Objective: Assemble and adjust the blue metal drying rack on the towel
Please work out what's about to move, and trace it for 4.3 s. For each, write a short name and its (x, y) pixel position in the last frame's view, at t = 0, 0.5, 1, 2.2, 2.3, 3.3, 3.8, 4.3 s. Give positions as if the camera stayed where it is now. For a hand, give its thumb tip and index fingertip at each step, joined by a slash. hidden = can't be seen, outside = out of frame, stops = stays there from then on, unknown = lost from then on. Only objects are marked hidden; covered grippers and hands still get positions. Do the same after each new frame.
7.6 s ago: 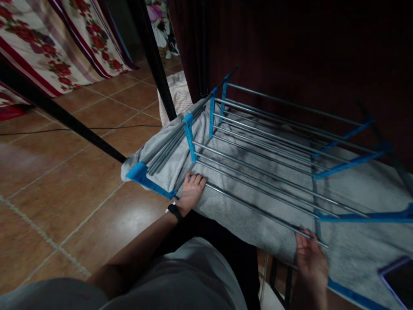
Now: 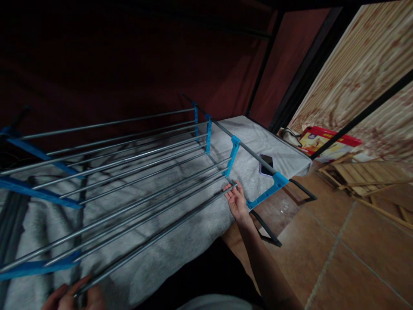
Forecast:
silver metal rod: (177, 223) (173, 226) (180, 225) (181, 225) (181, 225) (170, 231) (162, 231) (129, 244)
right hand: (234, 187)/(236, 183) (233, 187)/(236, 184) (233, 188)/(236, 184) (232, 190)/(236, 185) (232, 191)/(236, 185) (231, 192)/(235, 192) (230, 195)/(232, 194) (221, 197)/(223, 197)

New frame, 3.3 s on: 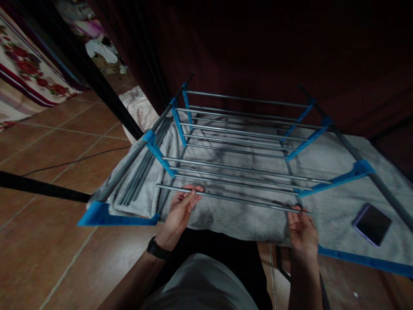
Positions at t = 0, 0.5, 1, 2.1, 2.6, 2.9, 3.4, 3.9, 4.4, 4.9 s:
silver metal rod: (230, 199) (226, 195) (208, 187) (197, 173) (194, 161) (201, 159) (216, 155) (235, 154) (258, 156) (272, 180)
left hand: (196, 192)/(193, 188) (220, 193)/(217, 189) (232, 195)/(228, 187) (217, 180)/(206, 161) (224, 181)/(217, 163) (230, 186)/(228, 170) (232, 189)/(234, 176) (235, 191)/(238, 175) (234, 194)/(240, 180) (237, 199)/(245, 190)
right hand: (300, 212)/(305, 215) (297, 214)/(298, 215) (287, 208)/(288, 209) (267, 208)/(267, 206) (262, 209)/(261, 206) (256, 209)/(253, 207) (243, 215)/(238, 213) (229, 216)/(225, 217) (226, 217)/(222, 217) (236, 213)/(233, 212)

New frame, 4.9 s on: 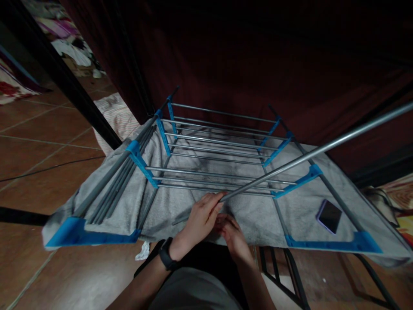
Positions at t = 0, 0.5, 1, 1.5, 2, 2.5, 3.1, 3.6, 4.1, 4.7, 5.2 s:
silver metal rod: (250, 184) (247, 197) (242, 205) (232, 205) (226, 206) (229, 208) (229, 209) (228, 209) stops
left hand: (221, 205)/(228, 195) (217, 210)/(223, 203) (216, 212)/(223, 205) (205, 209)/(208, 203) (197, 209)/(199, 205) (192, 209)/(194, 206) (190, 209)/(194, 206) (188, 208)/(195, 204) (188, 207)/(192, 206) (187, 209)/(193, 207) (182, 205)/(186, 202)
right hand: (221, 219)/(218, 218) (260, 203)/(258, 199) (298, 202)/(296, 197) (290, 201)/(289, 198) (281, 206)/(282, 209) (278, 210)/(282, 215) (274, 212)/(279, 218) (272, 213)/(276, 220) (270, 214)/(275, 220) (269, 215)/(273, 215) (270, 214)/(274, 218)

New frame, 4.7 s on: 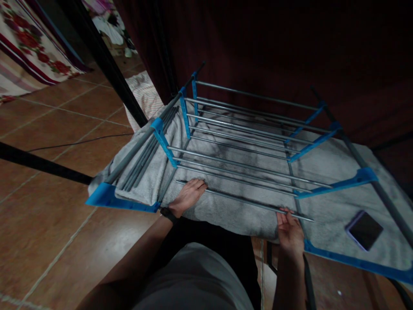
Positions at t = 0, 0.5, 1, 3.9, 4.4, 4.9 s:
silver metal rod: (240, 199) (241, 197) (236, 195) (228, 195) (227, 195) (224, 195)
left hand: (202, 191)/(207, 190) (198, 187)/(202, 185) (190, 183)/(192, 181) unknown
right hand: (288, 213)/(292, 214) (289, 212)/(292, 218) (290, 211)/(292, 219) (291, 210)/(290, 215) (286, 210)/(286, 215) (284, 209)/(283, 213)

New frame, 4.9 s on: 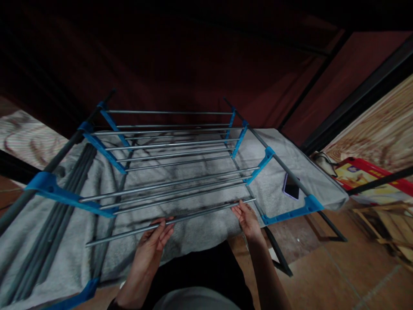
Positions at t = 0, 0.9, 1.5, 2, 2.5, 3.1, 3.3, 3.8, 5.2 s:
silver metal rod: (183, 220) (190, 216) (191, 215) (185, 217) (190, 216) (196, 212) (196, 215) (198, 217) (189, 217)
left hand: (167, 224)/(164, 221) (169, 222)/(168, 221) (165, 221)/(166, 218) (164, 219)/(166, 218) (169, 220)/(168, 218) (185, 223)/(185, 228) (184, 227)/(189, 222) (177, 232)/(189, 221) (167, 231)/(169, 224)

